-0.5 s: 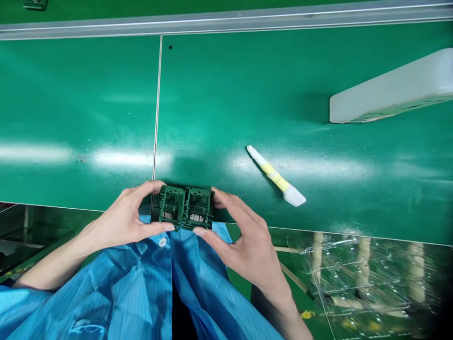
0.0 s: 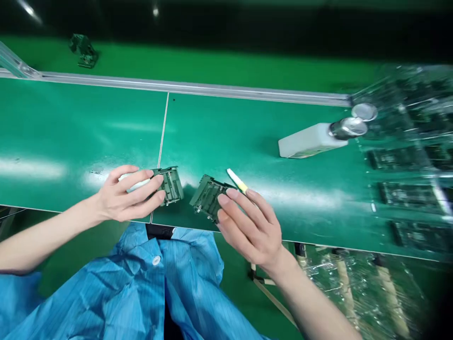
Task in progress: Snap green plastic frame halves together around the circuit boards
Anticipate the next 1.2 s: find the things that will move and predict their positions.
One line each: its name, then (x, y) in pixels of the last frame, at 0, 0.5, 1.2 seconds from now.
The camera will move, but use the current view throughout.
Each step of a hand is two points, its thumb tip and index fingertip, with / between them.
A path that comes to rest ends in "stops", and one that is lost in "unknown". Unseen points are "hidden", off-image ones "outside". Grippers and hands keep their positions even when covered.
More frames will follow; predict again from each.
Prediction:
green plastic frame assembly: (168, 185) (169, 187) (152, 161)
green plastic frame assembly: (210, 197) (223, 195) (220, 162)
left hand: (155, 189)/(161, 197) (158, 200)/(158, 196) (133, 147)/(158, 151)
right hand: (216, 213)/(210, 215) (217, 211)/(229, 211) (256, 161)/(228, 152)

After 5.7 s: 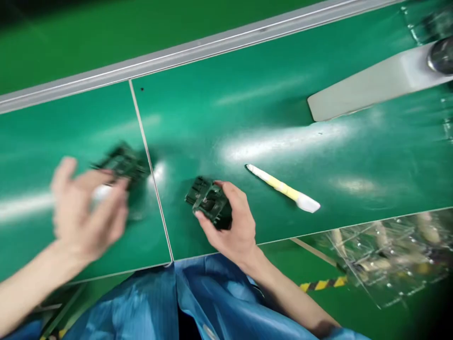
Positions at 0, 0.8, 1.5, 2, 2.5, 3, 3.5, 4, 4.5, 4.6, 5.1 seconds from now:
green plastic frame assembly: (125, 166) (188, 231) (205, 245) (228, 264) (198, 246) (180, 236) (183, 251) (184, 251) (190, 246) (198, 251) (198, 259)
green plastic frame assembly: (209, 201) (223, 224) (235, 241) (241, 301) (265, 225) (215, 252) (226, 271) (230, 276) (226, 246) (229, 244) (229, 249)
left hand: (116, 191)/(116, 181) (181, 218)/(191, 205) (198, 244)/(200, 210) (239, 282)/(271, 281) (178, 256)/(188, 232) (190, 255)/(181, 210) (193, 273)/(182, 221) (194, 274)/(184, 219) (196, 259)/(185, 221) (197, 261)/(193, 227) (196, 271)/(194, 229)
right hand: (199, 208)/(220, 179) (216, 232)/(226, 198) (226, 250)/(240, 220) (239, 282)/(256, 284) (255, 233)/(271, 201) (218, 261)/(218, 226) (223, 269)/(219, 247) (219, 272)/(221, 253) (216, 257)/(229, 223) (220, 254)/(234, 219) (220, 260)/(228, 220)

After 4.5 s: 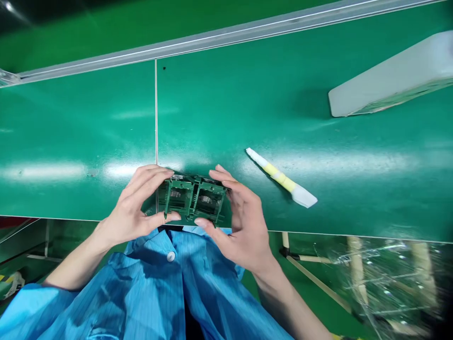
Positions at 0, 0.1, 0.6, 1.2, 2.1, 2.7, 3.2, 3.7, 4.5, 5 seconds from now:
green plastic frame assembly: (178, 196) (183, 199) (182, 204) (179, 212) (175, 208) (167, 193) (146, 199) (146, 190) (148, 203) (173, 225)
green plastic frame assembly: (209, 200) (213, 202) (212, 208) (212, 215) (206, 213) (219, 211) (276, 231) (251, 175) (237, 179) (221, 175)
left hand: (181, 214)/(178, 174) (182, 214)/(183, 175) (179, 221)/(184, 177) (181, 231)/(180, 184) (176, 227)/(175, 182) (163, 206)/(160, 184) (137, 218)/(148, 256) (116, 187)/(161, 181) (126, 225)/(148, 171) (149, 237)/(147, 234)
right hand: (199, 212)/(215, 178) (204, 212)/(221, 179) (202, 218)/(216, 181) (203, 226)/(221, 191) (201, 233)/(216, 188) (218, 229)/(221, 203) (255, 266)/(256, 298) (289, 168)/(243, 160) (228, 199)/(264, 158) (200, 263)/(185, 216)

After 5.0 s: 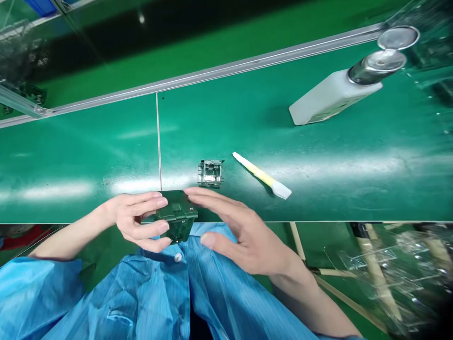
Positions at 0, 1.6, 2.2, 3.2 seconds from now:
green plastic frame assembly: (176, 215) (176, 216) (187, 189) outside
green plastic frame assembly: (210, 173) (210, 173) (208, 189) (406, 229)
left hand: (156, 234)/(155, 229) (164, 222)/(159, 204) (192, 200)/(188, 175) unknown
right hand: (197, 235)/(185, 202) (206, 188)/(206, 157) (191, 202)/(196, 173) (345, 157)/(296, 157)

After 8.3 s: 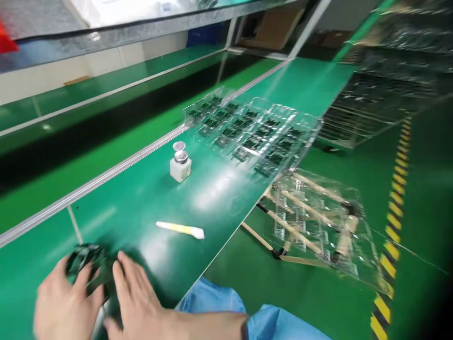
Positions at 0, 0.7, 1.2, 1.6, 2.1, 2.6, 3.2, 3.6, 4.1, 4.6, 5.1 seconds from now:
green plastic frame assembly: (85, 262) (99, 286) (102, 287) (99, 292) (99, 292) (104, 299) (98, 319) (101, 323) (101, 322) (108, 314) (104, 317)
green plastic frame assembly: hidden (132, 271) (134, 270) (133, 288) (135, 291) (124, 286) (111, 314) (112, 316) (117, 312) (130, 300) (128, 298)
left hand: (96, 267)/(100, 259) (86, 303)/(77, 270) (96, 280)/(103, 272) (112, 312)/(107, 267) (98, 325)/(83, 284) (111, 313)/(98, 279) outside/(96, 291) outside/(101, 290) outside/(97, 292) (117, 339)/(96, 289) outside/(91, 293)
right hand: (113, 310)/(115, 260) (136, 281)/(133, 250) (136, 280)/(132, 252) (139, 296)/(129, 263) (145, 297)/(131, 267) (131, 293)/(114, 266) (122, 325)/(103, 298) (123, 331)/(100, 303) (126, 326)/(106, 297) (137, 316)/(122, 277) (137, 313)/(121, 273)

